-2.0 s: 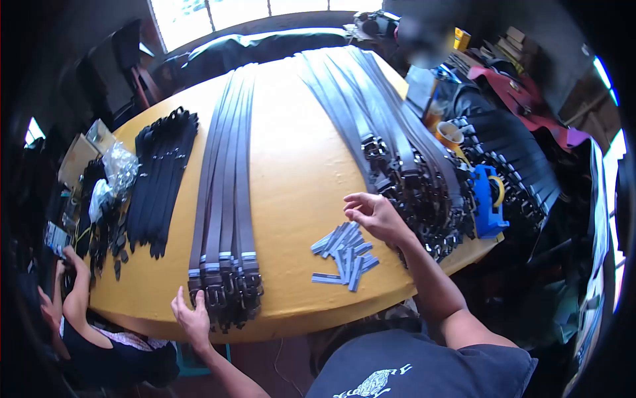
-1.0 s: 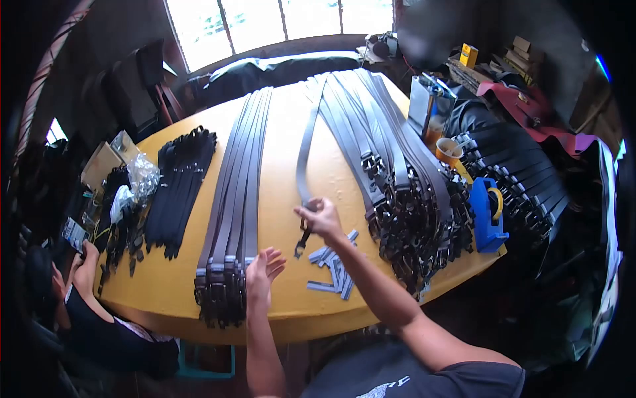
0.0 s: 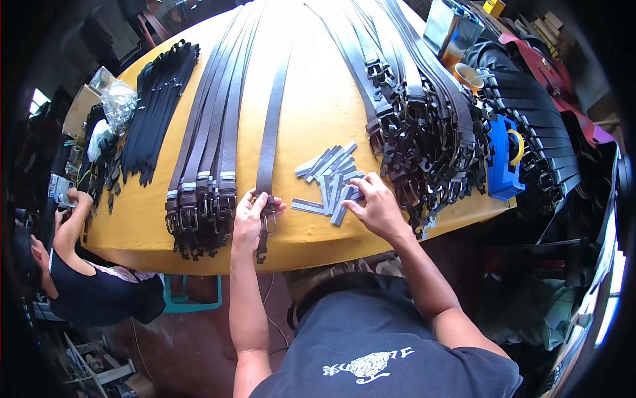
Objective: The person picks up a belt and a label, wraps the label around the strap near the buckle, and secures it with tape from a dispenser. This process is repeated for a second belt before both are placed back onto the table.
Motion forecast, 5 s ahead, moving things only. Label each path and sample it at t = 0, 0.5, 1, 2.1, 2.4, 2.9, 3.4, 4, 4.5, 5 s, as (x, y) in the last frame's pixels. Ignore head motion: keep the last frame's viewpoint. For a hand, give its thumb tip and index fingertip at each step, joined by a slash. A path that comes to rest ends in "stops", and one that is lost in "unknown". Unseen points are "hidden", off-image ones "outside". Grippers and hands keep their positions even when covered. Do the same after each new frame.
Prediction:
brown leather belt with metal buckle: (269, 134) (271, 135) (273, 137) (275, 146) (274, 146) (274, 148) (274, 149) (274, 147) (282, 150) (290, 156)
left hand: (264, 192)/(268, 193) (264, 193)/(268, 192) (265, 195)/(270, 194) (267, 203)/(273, 199) (266, 203)/(272, 201) (266, 203)/(273, 199) (266, 203)/(273, 199) (266, 203)/(272, 200) (284, 213)/(285, 203) (289, 222)/(292, 212)
right hand: (347, 203)/(353, 185) (351, 191)/(360, 189) (359, 179)/(360, 182) (349, 196)/(350, 193) (349, 194)/(350, 191) (351, 197)/(351, 192) (348, 199)/(349, 192) (352, 196)/(355, 194) (348, 205)/(354, 198) (353, 207)/(358, 204)

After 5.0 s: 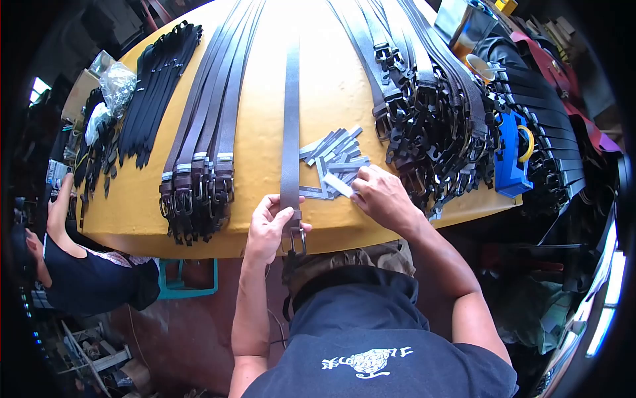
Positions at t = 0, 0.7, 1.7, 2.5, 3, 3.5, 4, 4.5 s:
brown leather belt with metal buckle: (291, 136) (296, 141) (299, 145) (300, 153) (304, 168) stops
gray paper label strip: (340, 185) (338, 183) (332, 189) (310, 212) (308, 233) stops
left hand: (288, 207)/(291, 197) (299, 219)/(287, 194) (303, 225)/(292, 201) (311, 233)/(311, 217) (313, 243)/(308, 224) (311, 238)/(310, 226) stops
right hand: (356, 194)/(362, 190) (357, 192)/(356, 185) (352, 204)/(346, 191) (330, 213)/(325, 208) (324, 232)/(322, 227) (329, 235)/(327, 230) stops

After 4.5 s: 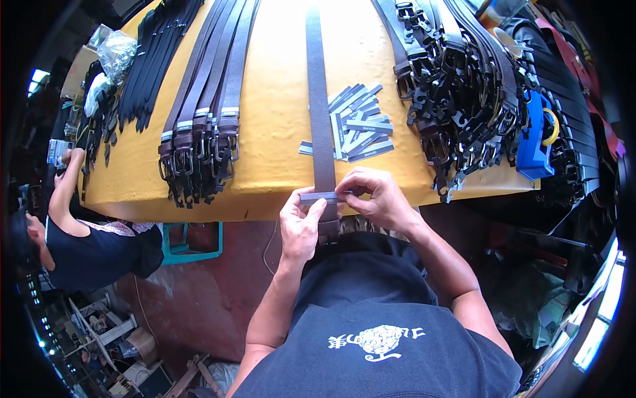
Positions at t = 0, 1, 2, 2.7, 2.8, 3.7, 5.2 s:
left hand: (322, 198)/(319, 188) (326, 201)/(319, 186) (323, 203)/(318, 189) (315, 203)/(312, 196) (313, 203)/(310, 196) (305, 204)/(309, 201) (314, 207)/(316, 200)
right hand: (347, 197)/(341, 192) (343, 201)/(347, 198) (335, 204)/(336, 201) (331, 201)/(330, 202) (331, 203)/(331, 204) (329, 202)/(327, 205) (327, 206)/(326, 207)

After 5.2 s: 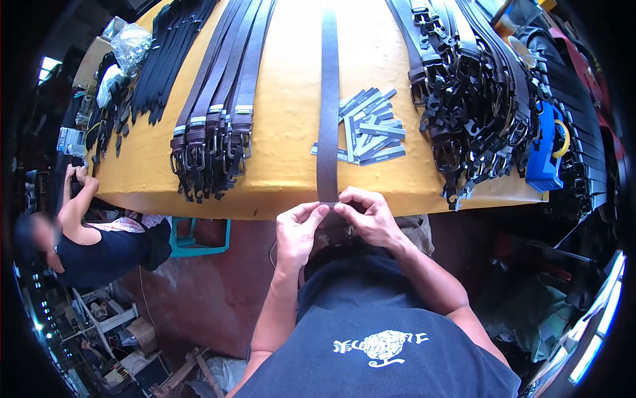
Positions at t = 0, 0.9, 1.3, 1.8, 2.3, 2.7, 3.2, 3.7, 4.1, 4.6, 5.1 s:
brown leather belt with metal buckle: (329, 125) (331, 124) (331, 125) (336, 129) (343, 94) (345, 88) stops
gray paper label strip: (328, 206) (334, 206) (336, 204) (348, 201) (359, 175) (356, 177) (355, 178) (351, 178) (348, 177) (350, 176) (349, 181)
left hand: (324, 208)/(326, 202) (331, 207)/(334, 201) (331, 207)/(332, 200) (325, 199)/(335, 188) (348, 181)/(344, 172) (350, 183)/(345, 172) (352, 185)/(346, 174) (349, 187)/(345, 175) (350, 186)/(353, 180) stops
right hand: (337, 209)/(336, 209) (344, 206)/(345, 207) (345, 205)/(346, 204) (352, 197)/(346, 200) (380, 174)/(375, 173) (363, 180)/(362, 179) stops

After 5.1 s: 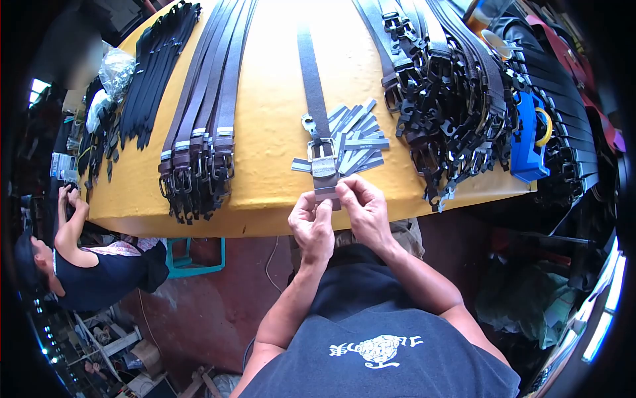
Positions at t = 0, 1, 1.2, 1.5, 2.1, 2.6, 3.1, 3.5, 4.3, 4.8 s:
brown leather belt with metal buckle: (316, 104) (324, 75) (325, 75) (324, 74) (320, 85) (312, 106) (309, 111) stops
left hand: (327, 197)/(331, 193) (318, 201)/(320, 196) (320, 202)/(322, 197) (318, 203)/(322, 197) (324, 202)/(324, 192) (330, 203)/(330, 198) (335, 204)/(333, 199) (338, 206)/(333, 200) (337, 206)/(330, 200) (327, 204)/(325, 198)
right hand: (338, 188)/(336, 191) (546, 165)/(543, 166) (547, 164)/(544, 167) (546, 175)/(544, 178) (534, 186)/(534, 190) (358, 210)/(355, 181) (340, 196)/(330, 176) (340, 197)/(330, 179) (341, 195)/(346, 170) (336, 205)/(336, 176)

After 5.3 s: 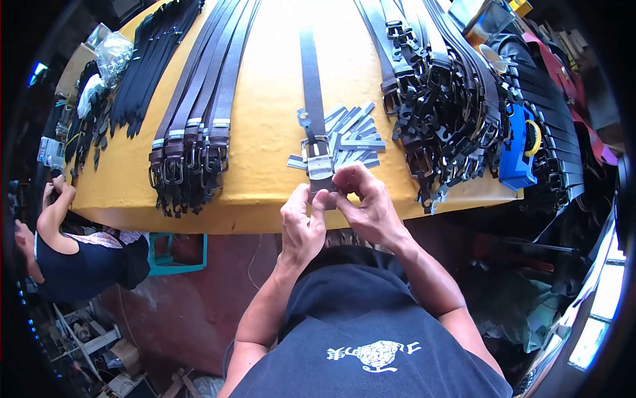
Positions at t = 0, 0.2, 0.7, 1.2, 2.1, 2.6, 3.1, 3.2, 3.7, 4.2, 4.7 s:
brown leather belt with metal buckle: (313, 103) (315, 103) (318, 103) (320, 101) (321, 150) (315, 154) (316, 142) (317, 144) (319, 144) stops
gray paper label strip: (323, 195) (324, 195) (326, 194) (329, 189) (327, 238) (317, 232) (322, 203) (323, 205) (325, 206) (327, 205) (328, 216)
left hand: (322, 191)/(319, 194) (322, 193)/(319, 195) (321, 192)/(326, 195) (329, 196)/(328, 192) (309, 243)/(313, 233) (308, 246)/(303, 236) (310, 217)/(306, 204) (312, 219)/(307, 203) (311, 223)/(310, 203) (315, 222)/(313, 201) (314, 222)/(314, 211)
right hand: (333, 195)/(337, 179) (330, 191)/(336, 179) (334, 197)/(338, 178) (342, 189)/(348, 173) (339, 251)/(332, 242) (330, 248)/(331, 225) (340, 221)/(333, 198) (342, 225)/(337, 200) (339, 229)/(338, 200) (342, 226)/(341, 198) (342, 225)/(342, 210)

